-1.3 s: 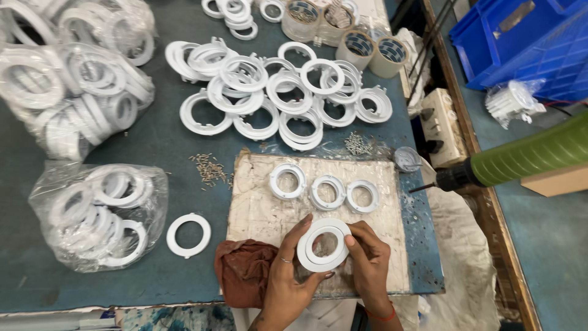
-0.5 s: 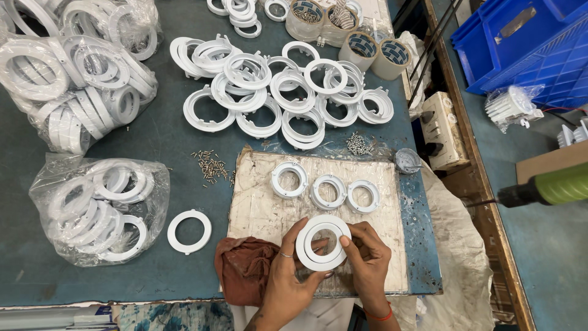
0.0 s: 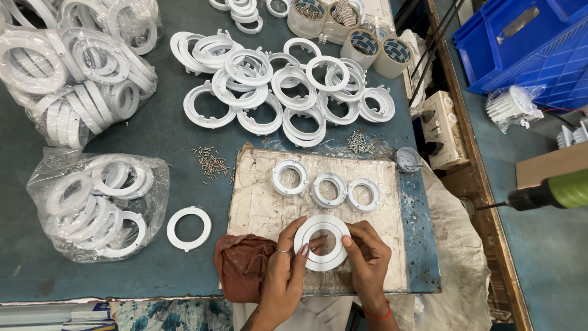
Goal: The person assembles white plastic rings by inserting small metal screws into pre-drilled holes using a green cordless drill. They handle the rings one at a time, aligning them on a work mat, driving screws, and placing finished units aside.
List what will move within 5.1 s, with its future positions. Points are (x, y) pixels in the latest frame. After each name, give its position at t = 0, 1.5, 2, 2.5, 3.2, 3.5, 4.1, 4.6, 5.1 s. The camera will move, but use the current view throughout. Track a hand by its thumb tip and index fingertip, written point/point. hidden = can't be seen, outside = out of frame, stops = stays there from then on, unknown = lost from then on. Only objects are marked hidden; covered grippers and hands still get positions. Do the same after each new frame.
white two-ring assembly: (322, 243) (209, 14) (193, 3) outside stops
reddish-brown cloth rag: (243, 267) hidden hidden hidden (245, 286) (262, 278) (286, 285) (285, 282) (284, 279)
small flat white ring: (188, 228) (188, 228) (188, 228) (188, 228) (188, 228) (188, 228) (188, 228) (198, 244) (258, 246)
left hand: (306, 248)/(304, 218) (202, 225)/(196, 213) unknown
right hand: (343, 238)/(341, 226) (230, 5)/(230, 4) outside outside (231, 262)/(229, 241) (273, 250)/(268, 244) (299, 260)/(303, 247) (302, 254)/(301, 245) (296, 252)/(291, 241)

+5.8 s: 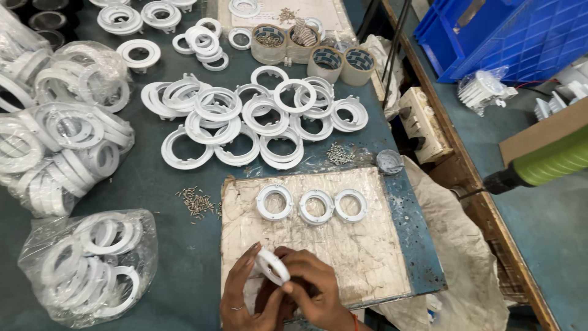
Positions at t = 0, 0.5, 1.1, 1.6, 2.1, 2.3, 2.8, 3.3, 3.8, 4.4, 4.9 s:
reddish-brown cloth rag: (274, 299) (294, 282) (223, 270) (256, 292) (245, 284) (249, 284) (246, 288) stops
small flat white ring: (272, 267) (333, 222) (347, 207) (338, 208) (331, 207) (332, 207) (351, 203) (334, 206) (320, 206) (318, 209) (322, 210)
left hand: (287, 285)/(254, 258) (307, 296)/(296, 258) (238, 274)/(237, 252) (267, 284)/(276, 261) (248, 267)/(254, 254) (242, 261)/(248, 251) (238, 259)/(245, 250) (238, 259)/(246, 250) (236, 261)/(244, 251) (236, 264)/(242, 254) (215, 190)/(214, 178)
right hand: (284, 283)/(280, 272) (341, 248)/(339, 239) (345, 231)/(341, 220) (340, 230)/(335, 219) (335, 228)/(331, 217) (337, 231)/(333, 218) (355, 227)/(355, 212) (342, 230)/(336, 218) (329, 232)/(324, 219) (328, 236)/(327, 225) (334, 242)/(333, 235)

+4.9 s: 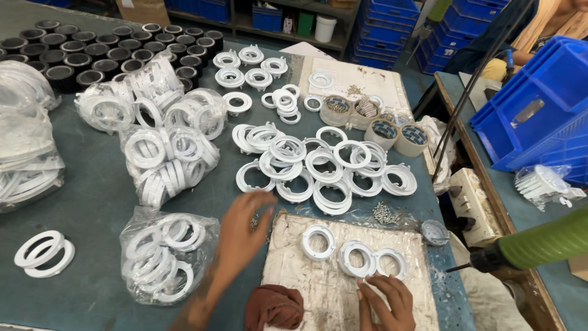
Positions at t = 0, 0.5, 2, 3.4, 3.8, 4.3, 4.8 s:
large white ring with tabs: (288, 149) (288, 148) (294, 139) (315, 330) (299, 323) hidden hidden
left hand: (268, 214)/(271, 204) (302, 163)/(270, 131) (303, 154)/(260, 119) outside/(302, 289) outside/(296, 290) outside/(287, 297) outside/(261, 299)
right hand: (362, 292)/(362, 284) (361, 289)/(362, 284) (359, 297)/(359, 287) (353, 325)/(339, 304) (371, 314)/(369, 298) (316, 269)/(317, 256) unknown

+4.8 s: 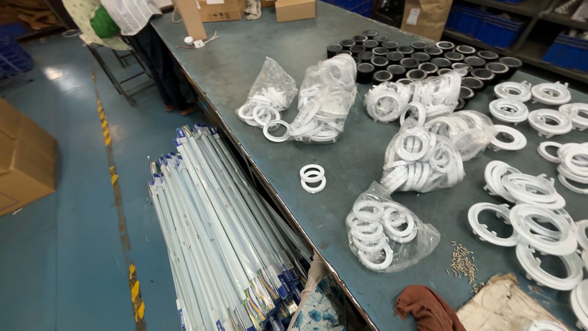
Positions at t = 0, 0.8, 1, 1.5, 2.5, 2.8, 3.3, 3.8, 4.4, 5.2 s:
left hand: outside/(437, 321) outside outside outside outside outside outside outside outside outside

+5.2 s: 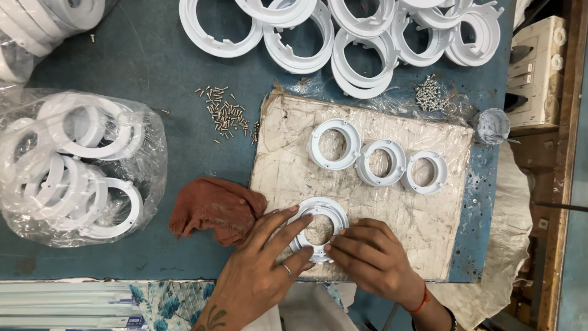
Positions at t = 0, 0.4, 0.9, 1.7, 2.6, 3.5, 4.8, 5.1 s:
small flat white ring: (319, 231) (317, 232) (332, 273) (335, 274) (335, 279) (330, 266) (340, 275) (338, 270)
large white ring with tabs: (318, 228) (316, 229) (332, 285) (338, 286) (341, 286) (335, 274) (345, 281) (343, 277)
left hand: (308, 265)/(307, 252) (317, 272)/(313, 254) (335, 302)/(332, 274) (327, 294)/(326, 274) (325, 295)/(324, 282) (321, 282)/(322, 267) (330, 293)/(329, 277) (326, 288)/(326, 272)
right hand: (333, 260)/(328, 247) (334, 261)/(330, 251) (352, 289)/(345, 275) (354, 296)/(345, 279) (243, 137)/(248, 135) (357, 199)/(351, 192) (250, 133)/(256, 131) (254, 135)/(250, 132)

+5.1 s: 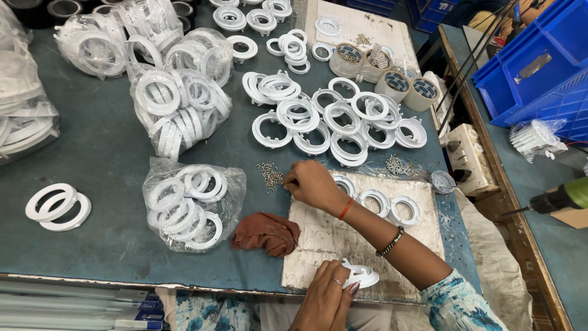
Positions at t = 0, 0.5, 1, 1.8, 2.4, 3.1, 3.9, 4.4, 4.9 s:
small flat white ring: (356, 273) (351, 274) (349, 274) (342, 275) (342, 273) (348, 277) (367, 268) stops
large white ring with tabs: (361, 278) (356, 278) (354, 280) (346, 282) (347, 280) (352, 283) (372, 273) stops
green electric screwdriver: (564, 197) (564, 197) (564, 197) (564, 197) (564, 197) outside (565, 250) (562, 246) (556, 244)
small metal screw: (284, 186) (303, 205) (457, 217) (479, 213) (477, 203) (497, 243) (397, 270) (386, 266) (383, 266)
left hand: (350, 288)/(348, 277) (347, 286)/(344, 272) (342, 284)/(339, 275) (334, 284)/(332, 280) (337, 283)/(334, 279) (342, 286)/(339, 278) (360, 279)/(358, 276) stops
right hand: (290, 187)/(287, 186) (309, 205)/(311, 201) (459, 227)/(461, 216) (487, 217)/(492, 208) (484, 210)/(486, 201) outside outside outside/(556, 253) outside/(546, 250)

